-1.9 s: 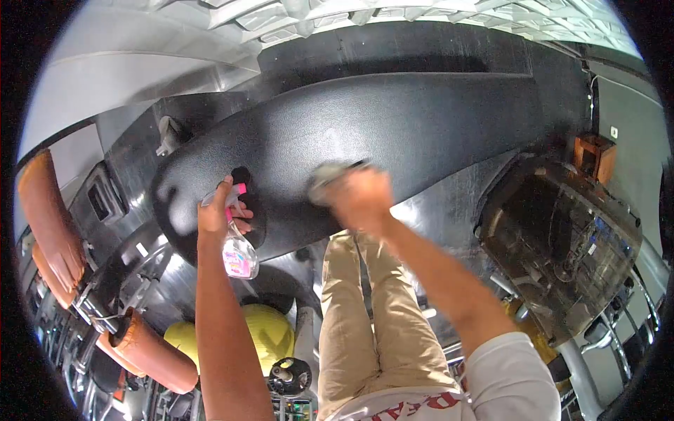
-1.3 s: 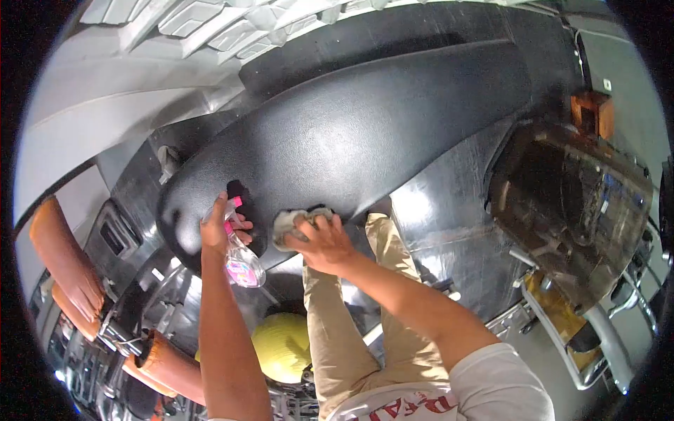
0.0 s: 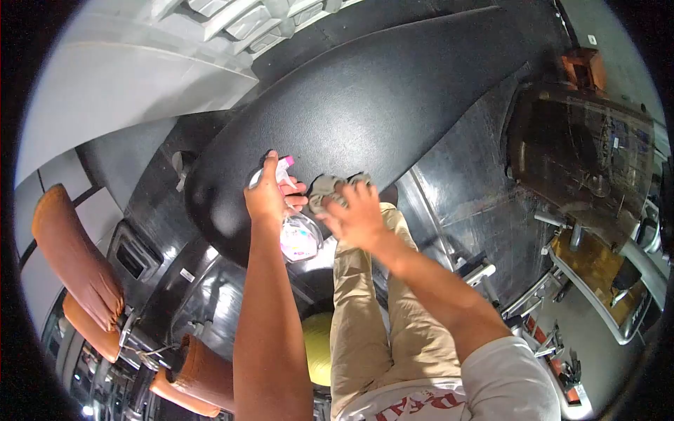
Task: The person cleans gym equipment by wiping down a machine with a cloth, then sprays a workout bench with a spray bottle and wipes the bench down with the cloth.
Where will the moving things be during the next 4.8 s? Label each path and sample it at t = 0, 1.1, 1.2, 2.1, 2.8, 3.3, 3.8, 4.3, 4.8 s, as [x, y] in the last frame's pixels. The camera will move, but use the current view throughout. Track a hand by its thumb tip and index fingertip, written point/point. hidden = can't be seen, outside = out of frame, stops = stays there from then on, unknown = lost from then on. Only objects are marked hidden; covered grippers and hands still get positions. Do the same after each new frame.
clear spray bottle with pink nozzle: [292, 214] [280, 325] [278, 330] [191, 337] [185, 318] [171, 318] [165, 307] [144, 314] [133, 324]
grey cleaning cloth: [335, 195] [396, 138] [379, 151] [284, 226] [281, 239] [410, 155] [288, 200] [190, 182] [286, 71]
left hand: [274, 151]/[290, 177] [284, 307]/[283, 318] [282, 311]/[280, 321] [214, 335]/[201, 317] [206, 312]/[200, 310] [183, 307]/[182, 306] [178, 298]/[176, 305] [157, 298]/[146, 298] [141, 307]/[132, 306]
right hand: [325, 212]/[328, 199] [385, 140]/[398, 132] [365, 156]/[379, 149] [282, 240]/[286, 222] [285, 255]/[284, 241] [395, 163]/[406, 158] [292, 211]/[299, 200] [200, 196]/[197, 186] [279, 78]/[292, 67]

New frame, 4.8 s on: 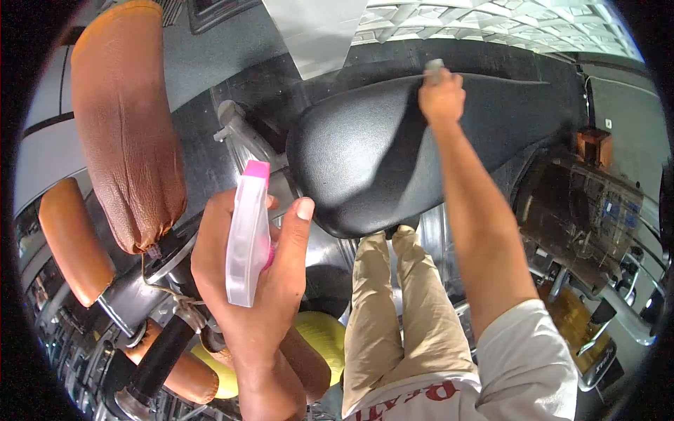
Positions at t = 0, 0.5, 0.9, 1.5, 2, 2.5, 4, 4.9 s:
clear spray bottle with pink nozzle: [251, 236] [249, 248] [272, 224] [276, 210] [290, 202] [334, 216] [338, 205] [355, 214]
grey cleaning cloth: [434, 72] [294, 145] [322, 222] [311, 208] [322, 99] [410, 70] [450, 67] [482, 93]
left hand: [300, 205]/[268, 203] [293, 216]/[269, 213] [311, 193]/[293, 197] [312, 185]/[298, 186] [307, 192]/[291, 190] [341, 198]/[323, 196] [362, 191]/[347, 183] [369, 201]/[356, 208]
right hand: [429, 74]/[437, 71] [310, 158]/[299, 148] [332, 235]/[316, 226] [309, 229]/[303, 220] [311, 103]/[326, 96] [402, 67]/[413, 67] [456, 68]/[457, 69] [477, 98]/[480, 93]

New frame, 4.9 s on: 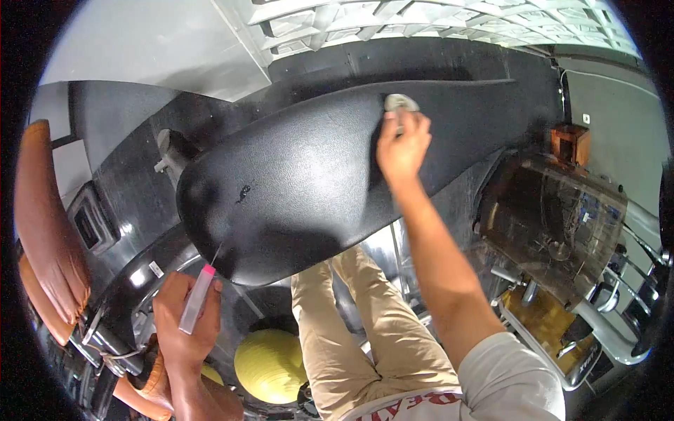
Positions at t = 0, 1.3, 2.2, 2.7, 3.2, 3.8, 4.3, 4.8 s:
clear spray bottle with pink nozzle: [197, 300] [174, 316] [201, 314] [200, 315] [197, 330] [128, 315] [132, 315] [231, 341]
grey cleaning cloth: [400, 108] [267, 95] [313, 156] [340, 156] [399, 106] [290, 185] [237, 259] [427, 127]
left hand: [214, 285]/[199, 294] [191, 303]/[175, 307] [215, 306]/[200, 312] [221, 309]/[200, 316] [214, 318]/[196, 320] [134, 306]/[119, 290] [144, 295]/[133, 289] [256, 336]/[238, 324]
right hand: [391, 116]/[400, 108] [264, 107]/[270, 99] [310, 175]/[315, 161] [344, 173]/[348, 157] [388, 113]/[401, 109] [303, 202]/[307, 195] [231, 287]/[223, 280] [419, 132]/[432, 126]

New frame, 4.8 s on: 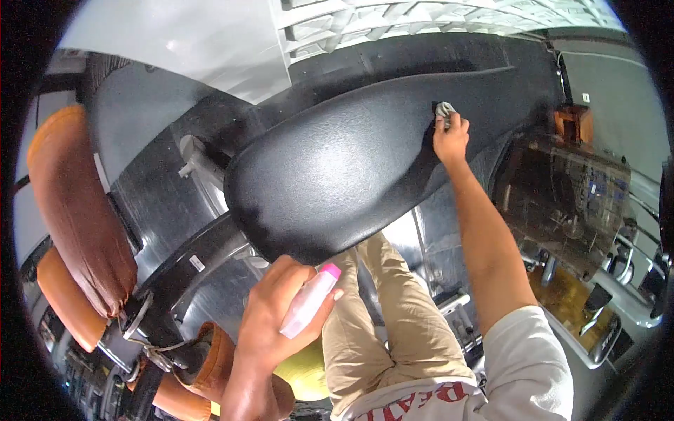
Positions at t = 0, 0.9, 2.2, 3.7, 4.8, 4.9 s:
clear spray bottle with pink nozzle: [310, 301] [285, 298] [253, 294] [273, 290] [220, 288] [218, 290]
grey cleaning cloth: [445, 114] [400, 152] [367, 104] [342, 231] [315, 129] [256, 213]
left hand: [333, 293]/[319, 281] [312, 278]/[293, 272] [274, 277]/[249, 270] [291, 277]/[275, 285] [249, 263]/[233, 265] [247, 268]/[229, 268]
right hand: [440, 118]/[450, 112] [404, 168]/[406, 163] [367, 118]/[372, 108] [354, 245]/[345, 236] [309, 148]/[318, 137] [268, 232]/[263, 225]

